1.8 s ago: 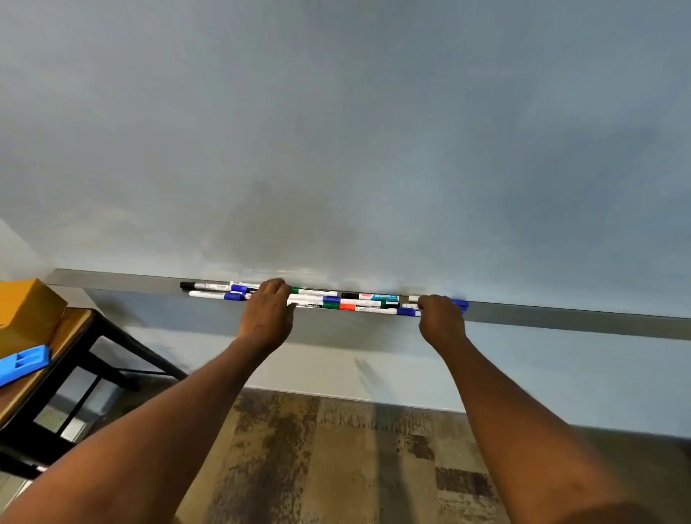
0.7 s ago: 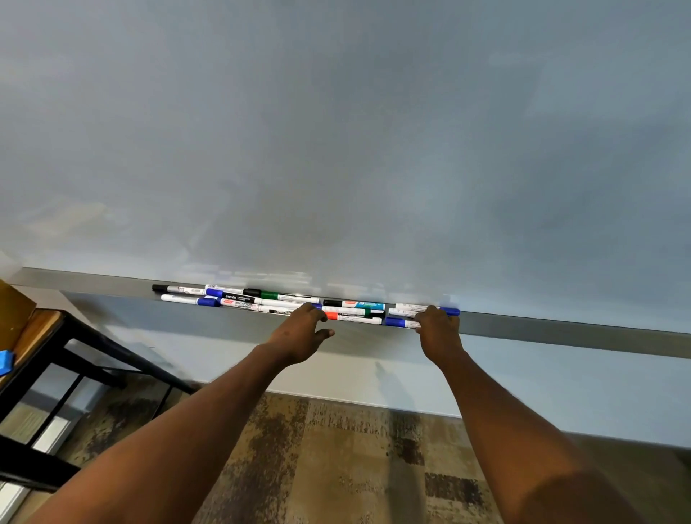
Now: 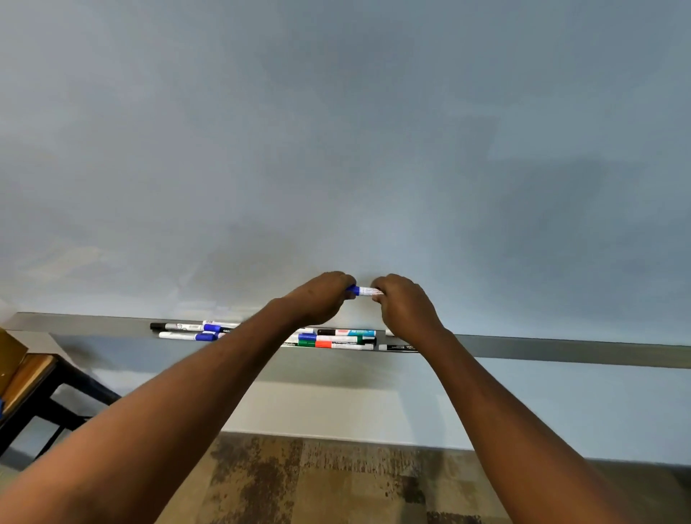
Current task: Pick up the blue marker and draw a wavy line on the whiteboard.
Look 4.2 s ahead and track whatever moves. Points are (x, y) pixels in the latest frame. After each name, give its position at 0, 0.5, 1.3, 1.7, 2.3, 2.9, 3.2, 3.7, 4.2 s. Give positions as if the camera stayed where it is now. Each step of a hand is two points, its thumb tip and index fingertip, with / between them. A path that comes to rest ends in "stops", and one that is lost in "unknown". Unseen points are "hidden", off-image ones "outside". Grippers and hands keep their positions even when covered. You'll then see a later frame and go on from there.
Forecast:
blue whiteboard marker: (369, 292) (318, 261) (211, 104) (174, 18) outside (242, 1) (259, 87) (278, 143) (233, 112)
left hand: (349, 294)/(352, 291) (304, 251)/(308, 262) (88, 86)/(109, 98) outside outside outside outside outside (170, 116)/(172, 98)
right hand: (376, 293)/(373, 291) (305, 262)/(316, 262) (158, 94)/(223, 113) (180, 21)/outside outside outside (246, 63)/(256, 79) (268, 134)/(267, 139) (220, 106)/(223, 95)

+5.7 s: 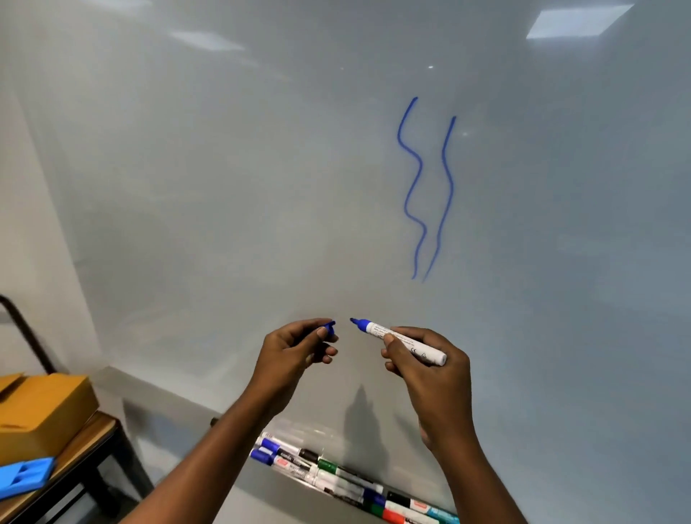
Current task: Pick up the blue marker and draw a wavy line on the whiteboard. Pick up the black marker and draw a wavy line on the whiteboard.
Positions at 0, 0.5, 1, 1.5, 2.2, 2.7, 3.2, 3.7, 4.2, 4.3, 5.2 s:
blue whiteboard marker: (399, 341) (355, 357) (290, 360) (242, 388) (222, 448) (220, 450) (225, 450) (227, 444) stops
black whiteboard marker: (241, 435) (241, 435) (241, 435) (241, 435) (241, 435) (241, 435) (229, 429) (228, 413) (258, 403) (273, 397) (443, 344)
left hand: (321, 333)/(329, 324) (277, 353)/(283, 344) (207, 342)/(216, 337) (164, 360)/(173, 356) (172, 401)/(174, 397) (168, 402)/(171, 402) (173, 406)/(177, 404) (182, 402)/(188, 390) (243, 396)/(251, 398) (257, 391)/(263, 395) (403, 338)/(401, 358)
right hand: (388, 341)/(388, 335) (317, 353)/(324, 345) (235, 342)/(236, 340) (187, 359)/(189, 361) (206, 421)/(208, 418) (202, 425)/(206, 420) (224, 430)/(226, 421) (226, 441)/(219, 430) (261, 401)/(257, 393) (270, 398)/(270, 390) (420, 319)/(426, 345)

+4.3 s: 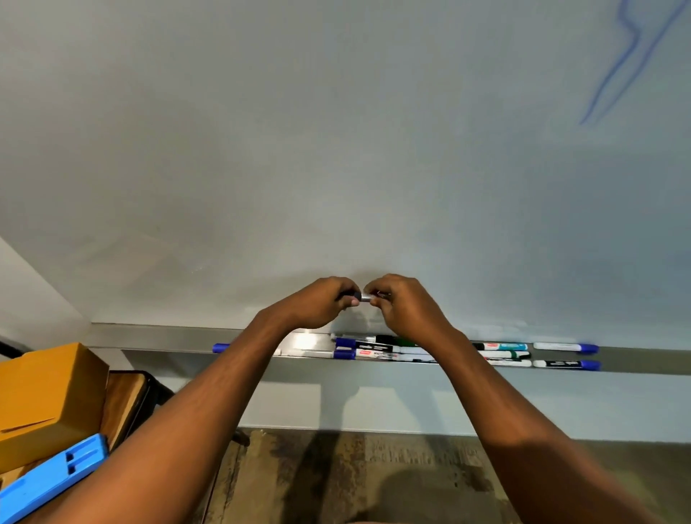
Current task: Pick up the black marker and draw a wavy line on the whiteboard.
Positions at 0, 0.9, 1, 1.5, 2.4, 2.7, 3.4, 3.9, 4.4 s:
black whiteboard marker: (367, 298) outside outside outside outside outside outside outside outside
left hand: (355, 297)/(359, 299) (636, 195)/(635, 219) (680, 164)/(678, 190) outside outside outside outside (666, 27)/outside (679, 112)/outside
right hand: (371, 300)/(364, 292) (674, 166)/outside outside outside outside outside outside outside outside

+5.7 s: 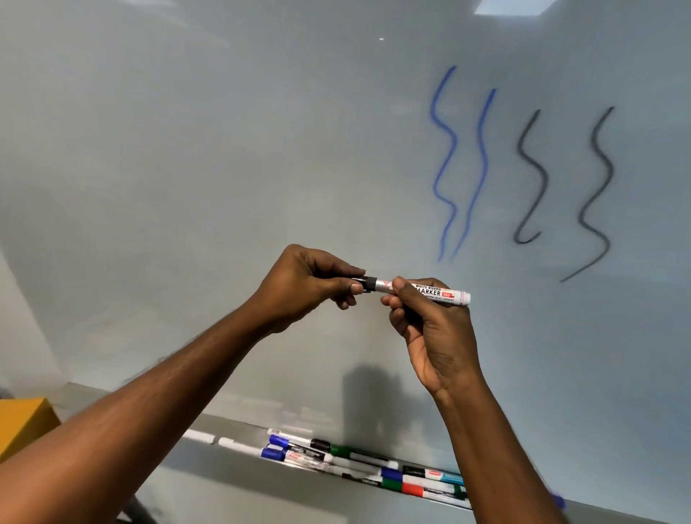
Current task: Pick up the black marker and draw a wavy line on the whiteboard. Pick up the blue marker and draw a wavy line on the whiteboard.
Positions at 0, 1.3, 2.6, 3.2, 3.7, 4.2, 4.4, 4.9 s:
black whiteboard marker: (412, 290) (183, 406) (188, 425) stops
blue whiteboard marker: (252, 449) (252, 449) (231, 446) (270, 355) (406, 313) (549, 308) (616, 318) outside
left hand: (352, 288)/(358, 276) (151, 380)/(151, 380) (185, 390)/(190, 388) (271, 363)/(283, 353) (377, 317)/(394, 313) (501, 288)/(478, 300) (554, 306)/(514, 311) (509, 171)/(460, 185)
right hand: (393, 283)/(398, 286) (210, 414)/(210, 414) (241, 449)/(242, 442) (275, 351)/(291, 347) (396, 298)/(392, 306) (529, 275)/(522, 311) (579, 285)/(572, 325) outside

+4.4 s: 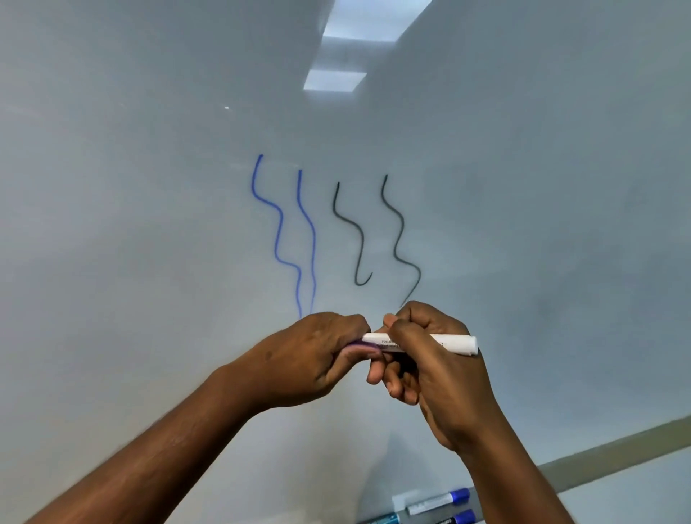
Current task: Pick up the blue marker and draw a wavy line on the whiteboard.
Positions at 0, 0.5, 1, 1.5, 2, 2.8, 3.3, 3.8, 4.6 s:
blue whiteboard marker: (413, 344) (478, 219) (483, 246) (505, 261) (443, 302) (408, 384) (354, 406) (331, 421) outside
left hand: (377, 345)/(359, 353) (316, 242)/(286, 256) (322, 229)/(300, 260) (343, 223)/(323, 255) (313, 271)/(321, 254) (310, 356)/(323, 358) (282, 406)/(297, 407) (284, 425)/(294, 425) outside
right hand: (389, 321)/(393, 356) (456, 212)/(459, 212) (463, 246)/(465, 246) (488, 256)/(490, 260) (437, 295)/(436, 299) (382, 383)/(389, 379) (339, 410)/(337, 403) (319, 424)/(318, 420) outside

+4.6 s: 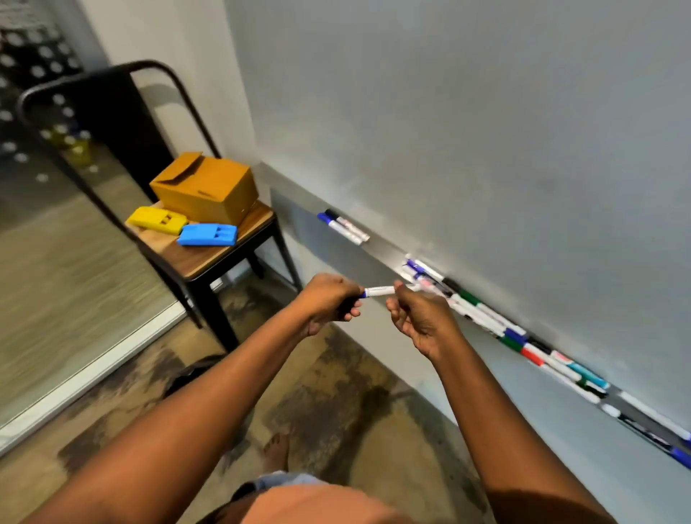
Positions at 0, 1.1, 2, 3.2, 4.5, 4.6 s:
blue whiteboard marker with red label: (425, 285) (425, 285) (425, 285) (434, 259) outside outside
left hand: (352, 299)/(354, 304) (150, 369)/(146, 382) (293, 306)/(288, 313) (425, 250)/(426, 245) outside outside
right hand: (389, 288)/(387, 296) (227, 331)/(230, 334) (371, 315)/(368, 316) (459, 273)/(457, 263) outside unknown

